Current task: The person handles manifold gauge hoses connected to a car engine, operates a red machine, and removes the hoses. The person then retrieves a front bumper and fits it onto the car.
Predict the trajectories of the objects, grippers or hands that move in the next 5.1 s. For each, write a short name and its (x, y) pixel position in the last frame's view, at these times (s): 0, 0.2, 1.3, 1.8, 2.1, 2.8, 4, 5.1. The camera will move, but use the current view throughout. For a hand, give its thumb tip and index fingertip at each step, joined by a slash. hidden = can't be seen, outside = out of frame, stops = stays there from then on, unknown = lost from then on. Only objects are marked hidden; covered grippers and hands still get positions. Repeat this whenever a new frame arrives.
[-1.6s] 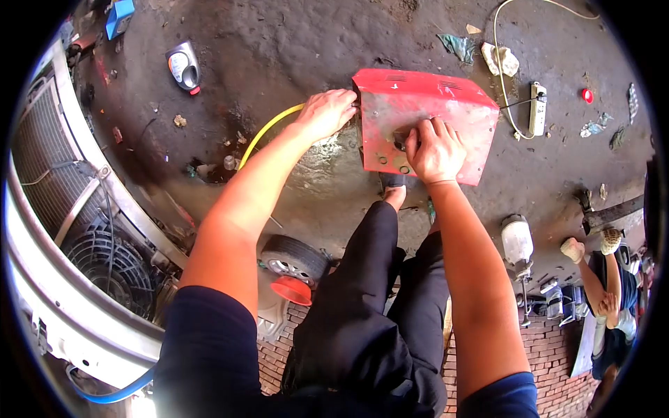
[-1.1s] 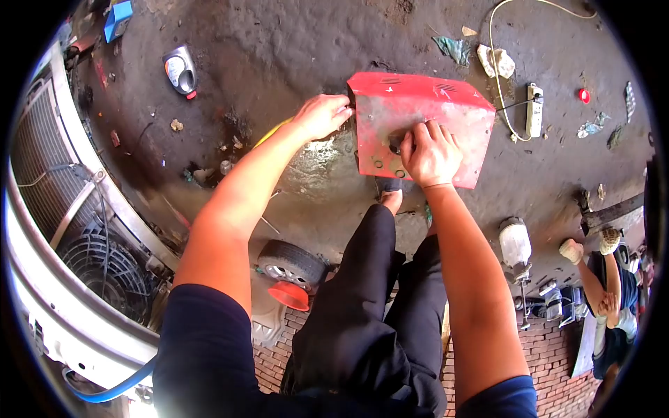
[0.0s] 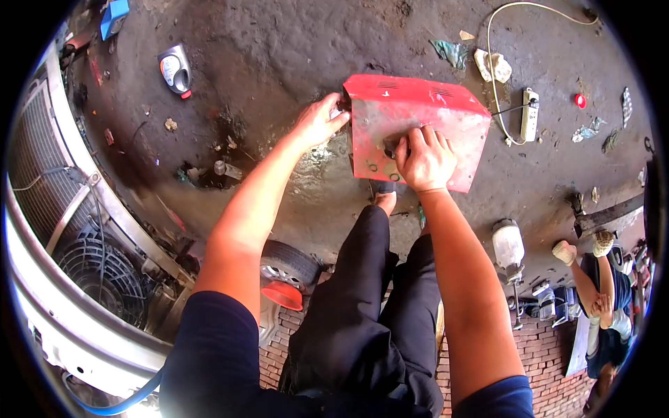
small metal hose fitting: (343, 103) (343, 104) (340, 110) (338, 112) (318, 111) outside hidden hidden
left hand: (347, 113)/(337, 113) (347, 111)/(337, 112) (347, 114)/(340, 109) (348, 112)/(339, 109) (327, 112)/(326, 99) outside outside outside
right hand: (407, 140)/(416, 144) (407, 140)/(415, 144) (407, 140)/(415, 144) (406, 141)/(415, 144) (405, 141)/(415, 144) outside/(329, 416) outside outside

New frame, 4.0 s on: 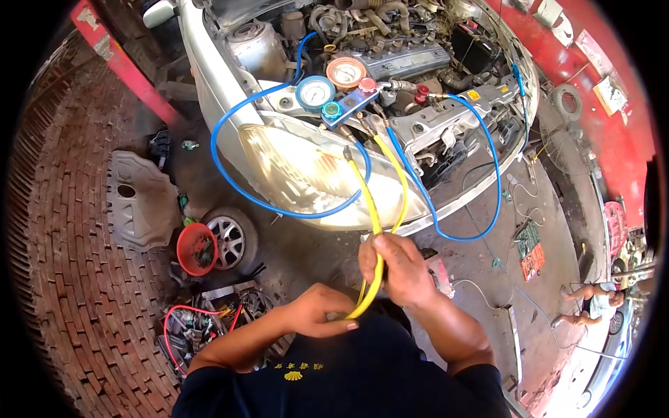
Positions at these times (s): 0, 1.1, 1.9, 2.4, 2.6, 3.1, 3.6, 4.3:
yellow gauge hose: (376, 261) (332, 283) (379, 224) stops
gray striped rag: hidden (397, 224) (479, 289) (472, 286) (473, 286) (453, 286) (466, 276) (462, 300)
left hand: (355, 328)/(351, 321) (349, 250)/(345, 254) (482, 300)/(487, 280) (478, 284)/(477, 265) (458, 276)/(460, 269) (452, 270)/(456, 269) (466, 276)/(465, 280) (456, 294)/(457, 294)
right hand: (380, 235)/(373, 265) (402, 193)/(379, 212) (474, 305)/(461, 296) (461, 301)/(465, 288) (485, 295)/(481, 284) (460, 303)/(453, 311) (462, 297)/(473, 281) (476, 287)/(473, 285)

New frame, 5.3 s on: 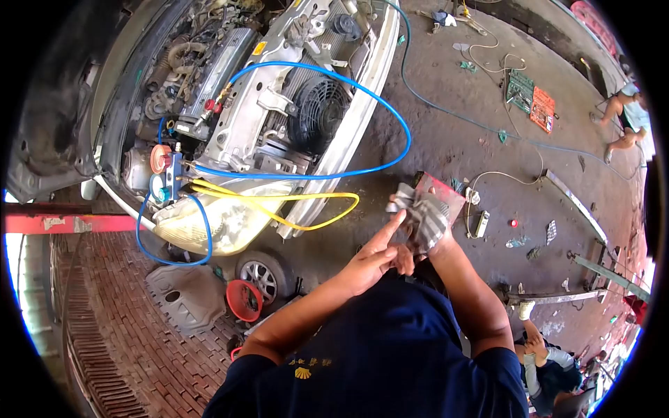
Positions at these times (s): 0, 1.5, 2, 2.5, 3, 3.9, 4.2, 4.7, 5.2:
red metal machine: (442, 198) (439, 197) (467, 233) (493, 272) (487, 266) stops
small metal hose fitting: hidden hidden hidden hidden hidden (355, 246) (352, 259) (387, 241) (350, 192)
left hand: (395, 250)/(405, 217) (336, 308)/(332, 316) (336, 273)/(330, 280) (348, 265)/(338, 269) (340, 255)/(330, 260) (356, 240)/(356, 250) (352, 255)/(354, 260) (389, 229)/(396, 246) (349, 181)/(359, 187)
right hand: (434, 187)/(402, 187) (429, 198)/(432, 202) (462, 242)/(462, 244) (486, 283)/(486, 286) (485, 276)/(482, 277) (492, 205)/(491, 209) (471, 150)/(471, 153) (425, 86)/(424, 87) (335, 85)/(322, 83)

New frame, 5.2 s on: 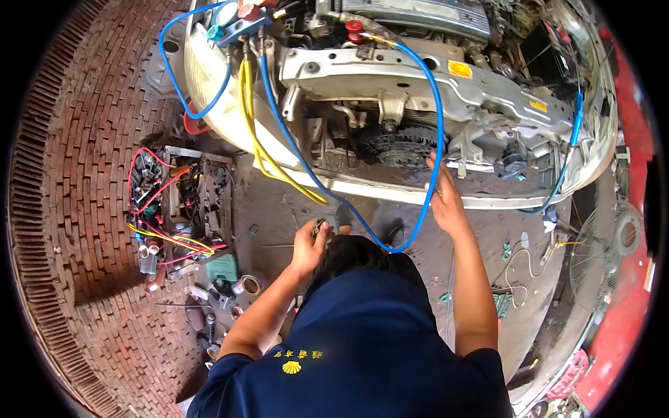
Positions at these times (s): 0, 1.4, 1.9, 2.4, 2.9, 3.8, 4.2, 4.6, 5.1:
small metal hose fitting: (318, 228) (374, 168) (336, 245) (310, 295) hidden hidden hidden (217, 309) (212, 312)
left hand: (327, 224)/(327, 232) (370, 173)/(376, 161) (384, 230)/(370, 239) (316, 280)/(311, 291) (321, 278)/(316, 288) (259, 322)/(266, 327) (269, 328)/(279, 333) (213, 305)/(224, 312) (215, 308)/(224, 313)
right hand: (430, 184)/(431, 164) (429, 170)/(440, 154) (490, 231)/(493, 224) (519, 214)/(521, 207) (487, 207)/(496, 196) (236, 301)/(231, 288) (199, 270)/(195, 265) (169, 236)/(166, 234) (165, 241)/(165, 237)

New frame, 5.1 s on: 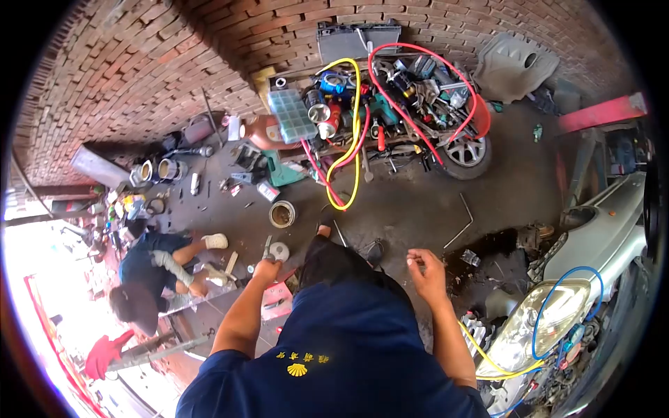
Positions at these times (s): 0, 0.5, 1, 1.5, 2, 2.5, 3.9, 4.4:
small metal hose fitting: (269, 251) (252, 226) hidden hidden hidden hidden hidden hidden
black and gold can: (317, 107) (317, 107) (314, 103) (341, 120) (317, 148) (307, 124) (322, 128) (322, 128)
left hand: (281, 261)/(277, 268) (262, 225)/(263, 237) (240, 238)/(243, 247) (253, 224)/(253, 235) (254, 210)/(253, 218) (244, 221)/(243, 229) (324, 262)/(309, 259) (355, 284)/(342, 274)
right hand: (411, 261)/(413, 252) (290, 170)/(296, 156) (305, 113)/(322, 93) (351, 119)/(339, 122) (298, 155)/(306, 151) (295, 115)/(299, 123) (359, 352)/(355, 351) (343, 367)/(339, 366)

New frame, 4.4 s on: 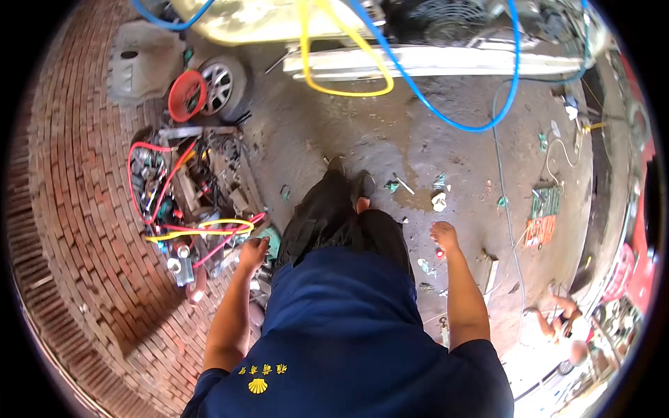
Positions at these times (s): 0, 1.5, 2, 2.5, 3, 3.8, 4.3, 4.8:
small metal hose fitting: hidden hidden (516, 94) (589, 137) (615, 159) hidden hidden hidden
blue air blow gun with hose: hidden hidden hidden hidden hidden (561, 312) (556, 332) (538, 356)
left hand: (266, 238)/(264, 247) (436, 127)/(417, 127) (520, 78)/(513, 93) (612, 111)/(608, 127) (616, 169)/(615, 163) (600, 233)/(602, 226) (586, 270)/(588, 268) (559, 312)/(559, 312)
right hand: (433, 224)/(432, 227) (509, 161)/(509, 163) unknown

